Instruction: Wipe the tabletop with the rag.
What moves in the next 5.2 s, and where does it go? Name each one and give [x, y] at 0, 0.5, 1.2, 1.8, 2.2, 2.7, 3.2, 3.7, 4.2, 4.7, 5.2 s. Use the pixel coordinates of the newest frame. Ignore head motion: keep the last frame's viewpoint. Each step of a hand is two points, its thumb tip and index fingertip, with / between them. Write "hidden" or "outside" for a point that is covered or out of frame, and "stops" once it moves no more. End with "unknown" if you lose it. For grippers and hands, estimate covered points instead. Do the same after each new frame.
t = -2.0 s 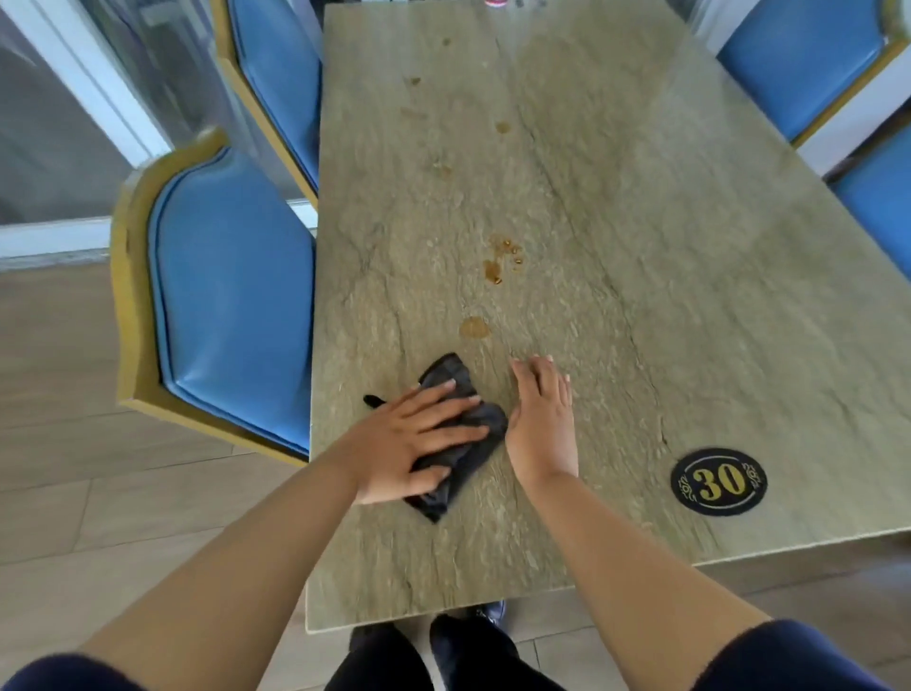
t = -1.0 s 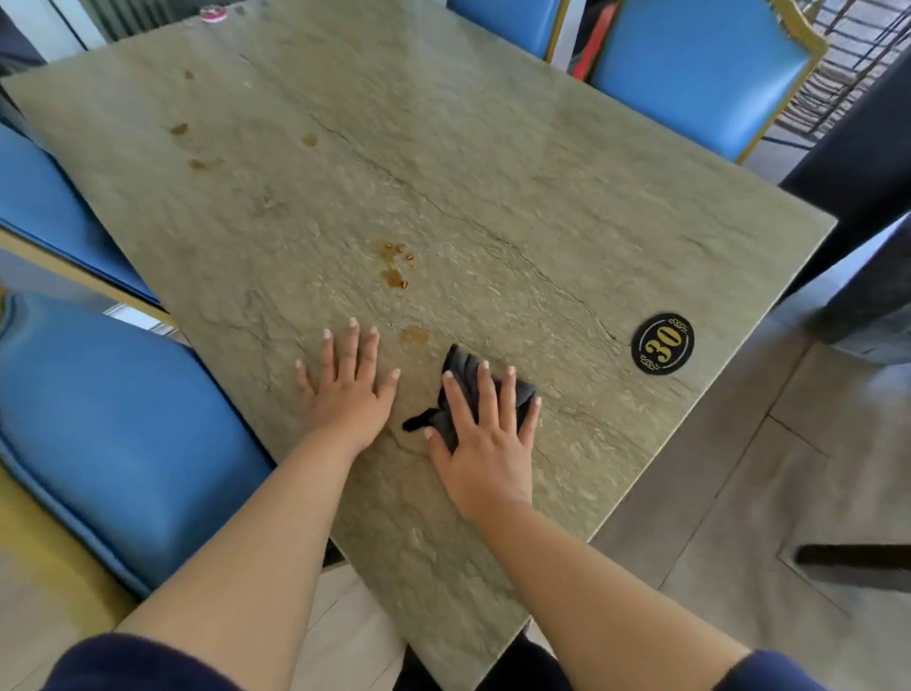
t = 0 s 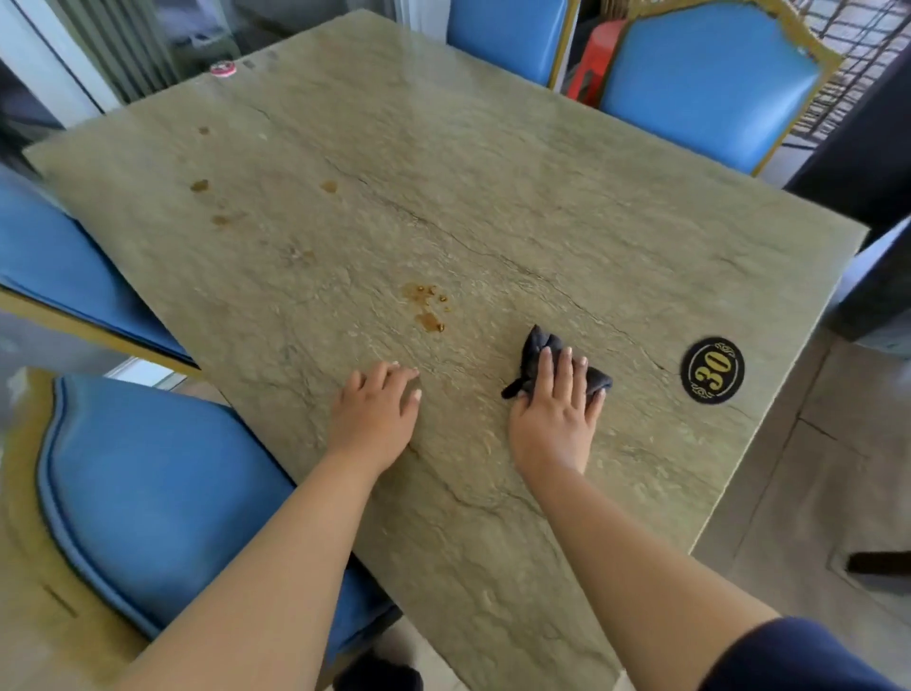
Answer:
dark gray rag: [555, 370] [426, 457] [465, 386] [473, 342] [404, 313] [393, 225] [389, 192] [371, 170] [360, 186] [341, 221] [278, 167]
left hand: [415, 387]/[413, 366] [363, 377]/[375, 335] [370, 339]/[373, 295] [375, 323]/[377, 282] [322, 266]/[332, 234] [315, 263]/[327, 230] [282, 253]/[295, 227] [281, 249]/[284, 223] [272, 248]/[280, 229] [249, 226]/[257, 210] [204, 170]/[210, 158]
right hand: [527, 388]/[554, 347] [421, 494]/[422, 439] [435, 395]/[470, 361] [445, 337]/[492, 328] [387, 319]/[421, 292] [375, 233]/[395, 204] [375, 198]/[394, 172] [357, 175]/[372, 150] [358, 192]/[354, 169] [330, 232]/[346, 201] [263, 177]/[284, 151]

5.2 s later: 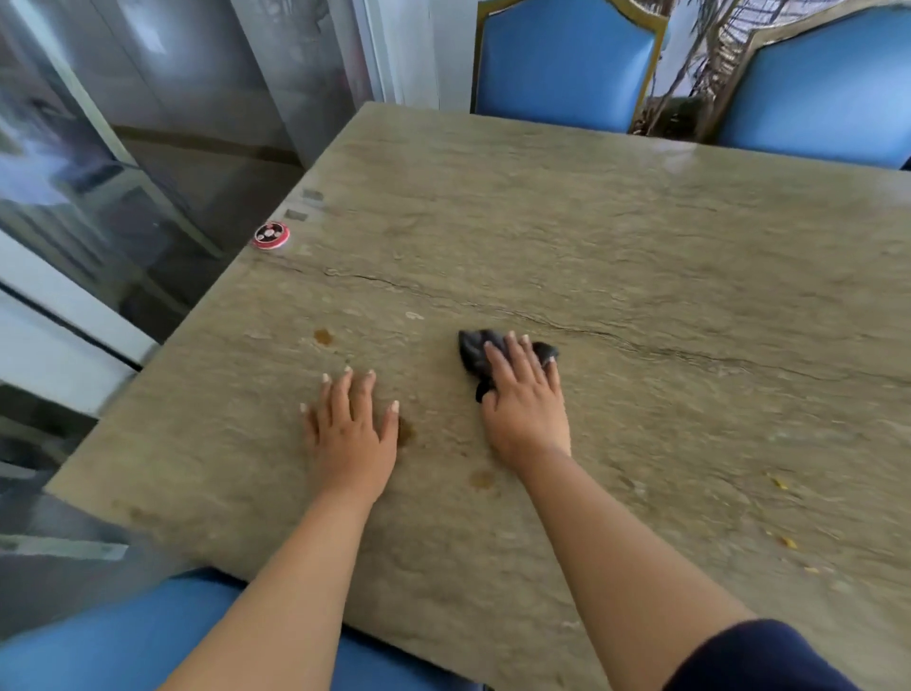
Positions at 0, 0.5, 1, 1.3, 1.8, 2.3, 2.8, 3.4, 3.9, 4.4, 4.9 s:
dark gray rag: [501, 362] [407, 345] [394, 288] [413, 343] [352, 299] [309, 301] [268, 351] [228, 369] [200, 416] [206, 366] [291, 379]
left hand: [390, 405]/[367, 378] [396, 410]/[368, 390] [389, 409]/[367, 379] [366, 367]/[357, 340] [370, 295]/[368, 270] [331, 300]/[313, 262] [281, 354]/[284, 326] [245, 369]/[246, 334] [184, 424]/[161, 375] [135, 417]/[146, 388] [206, 402]/[209, 372]
right hand: [490, 385]/[494, 336] [411, 368]/[390, 325] [389, 306]/[378, 268] [457, 321]/[435, 289] [442, 330]/[453, 293] [389, 324]/[412, 294] [340, 352]/[352, 314] [299, 388]/[310, 345] [190, 415]/[203, 374] [199, 391]/[199, 342] [287, 411]/[279, 366]

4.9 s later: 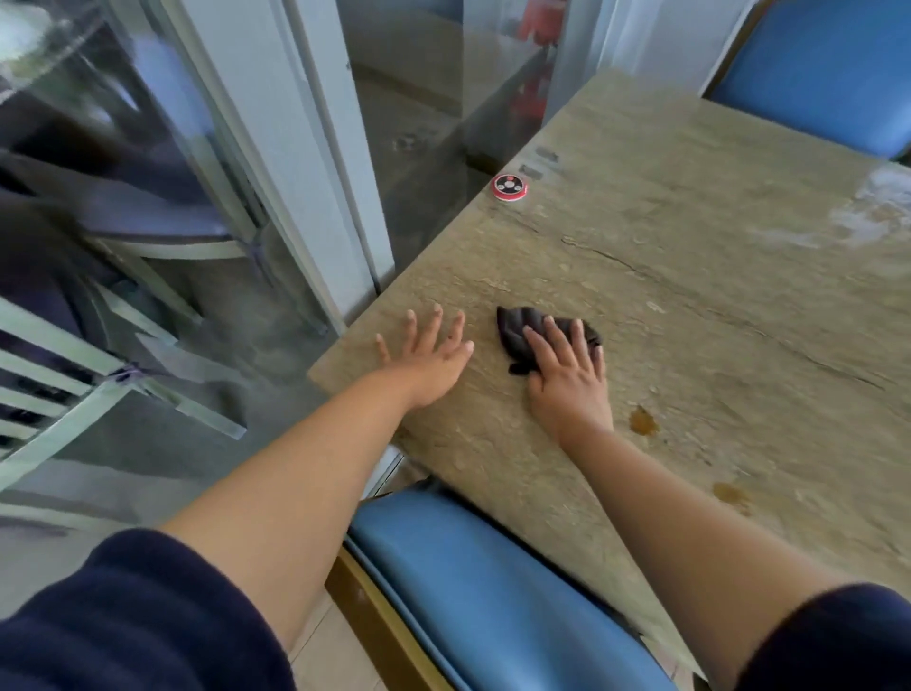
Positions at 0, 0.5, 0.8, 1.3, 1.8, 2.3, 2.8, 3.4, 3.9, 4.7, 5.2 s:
dark gray rag: [542, 339] [689, 353] [597, 437] [574, 515] [828, 502] [845, 512] [790, 595] [868, 581] outside outside outside
left hand: [470, 339]/[461, 310] [567, 369]/[550, 326] [555, 369]/[551, 326] [581, 371]/[566, 340] [723, 460]/[709, 414] [711, 462]/[714, 414] [708, 462]/[709, 412] [795, 509]/[821, 467] [803, 511]/[817, 466] outside outside
right hand: [534, 369]/[530, 322] [668, 378]/[682, 338] [590, 480]/[579, 421] [587, 562]/[561, 510] [789, 521]/[815, 479] [823, 535]/[834, 489] [788, 649]/[778, 573] [853, 627]/[858, 558] outside outside outside

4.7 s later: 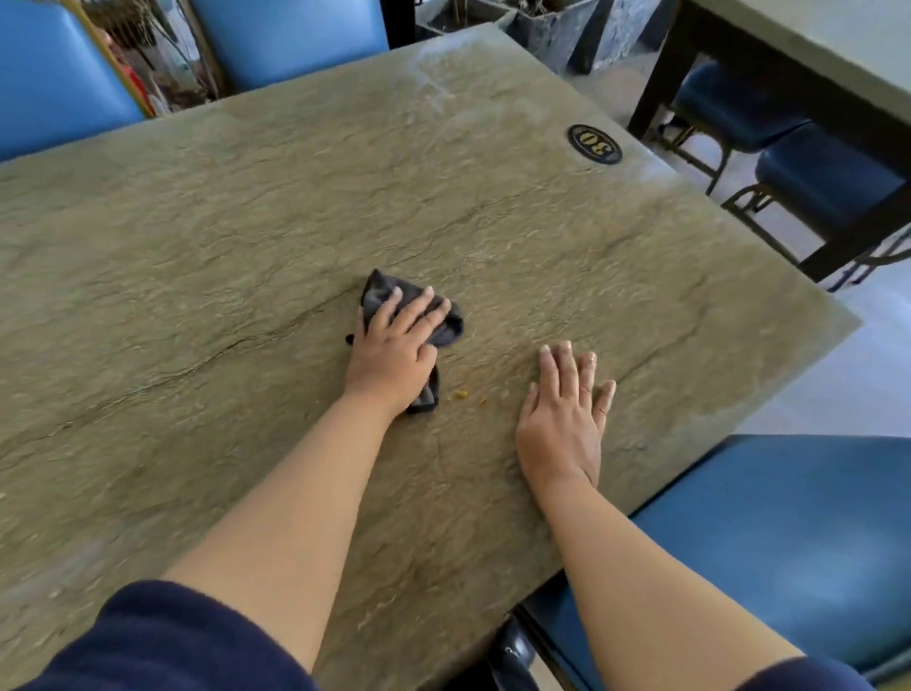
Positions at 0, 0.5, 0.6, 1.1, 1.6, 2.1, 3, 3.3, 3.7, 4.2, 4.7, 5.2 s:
dark gray rag: [407, 331] [420, 337] [437, 340] [414, 351] [441, 478] [444, 451] [458, 591] [405, 615] [524, 447] [455, 500] [486, 498] outside
left hand: [425, 337]/[444, 303] [428, 350]/[451, 309] [448, 352]/[468, 314] [422, 365]/[445, 328] [436, 490]/[477, 436] [323, 527]/[317, 458] [314, 539]/[319, 458] [312, 537]/[319, 460] [377, 501]/[361, 440] [369, 501]/[363, 437] [354, 508]/[364, 443] [346, 534]/[350, 480]
right hand: [539, 383]/[553, 346] [563, 390]/[569, 345] [562, 391]/[570, 344] [565, 394]/[570, 345] [550, 401]/[557, 352] [428, 442]/[479, 395] [493, 584]/[441, 531] [429, 626]/[390, 568] [521, 466]/[546, 412] [446, 517]/[440, 453] [483, 508]/[488, 444] [419, 683]/[354, 682]

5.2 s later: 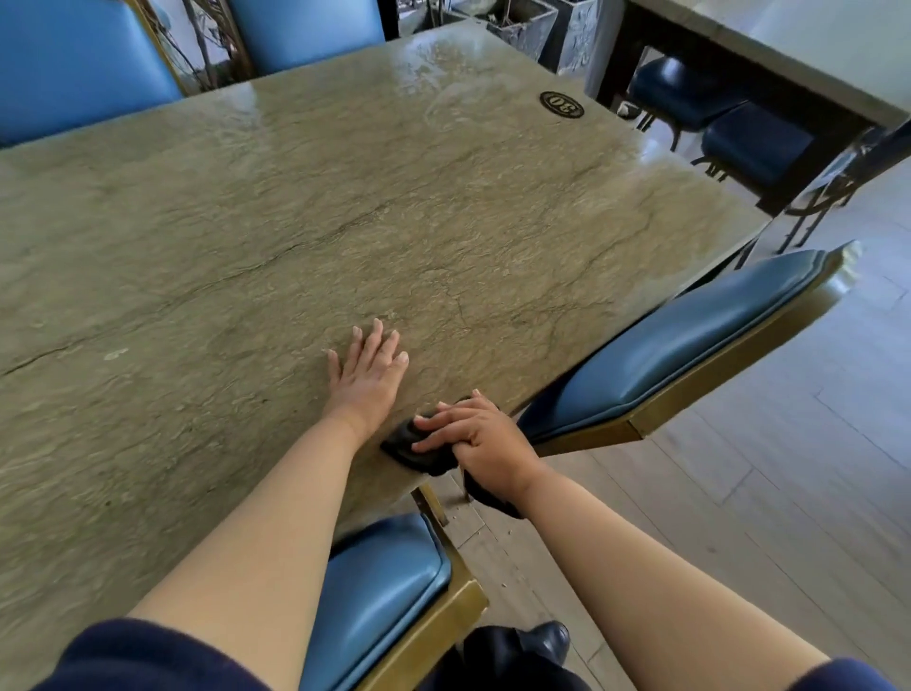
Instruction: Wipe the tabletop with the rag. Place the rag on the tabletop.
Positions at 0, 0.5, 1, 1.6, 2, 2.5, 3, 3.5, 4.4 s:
dark gray rag: [440, 445] [516, 415] [791, 204] [775, 156] [730, 143] [712, 180] [701, 192] [749, 167] hidden
left hand: [398, 354]/[394, 328] [408, 361]/[403, 357] [601, 237]/[597, 234] [665, 176]/[642, 126] [665, 162]/[635, 120] [665, 220]/[629, 207] [665, 228]/[637, 216] [700, 175]/[655, 174] unknown
right hand: [461, 441]/[415, 439] [510, 387]/[475, 405] [756, 196]/[709, 187] [765, 151]/[729, 146] [713, 142]/[689, 147] [726, 207]/[702, 209] [689, 184]/[660, 172] [749, 108]/[720, 96] unknown

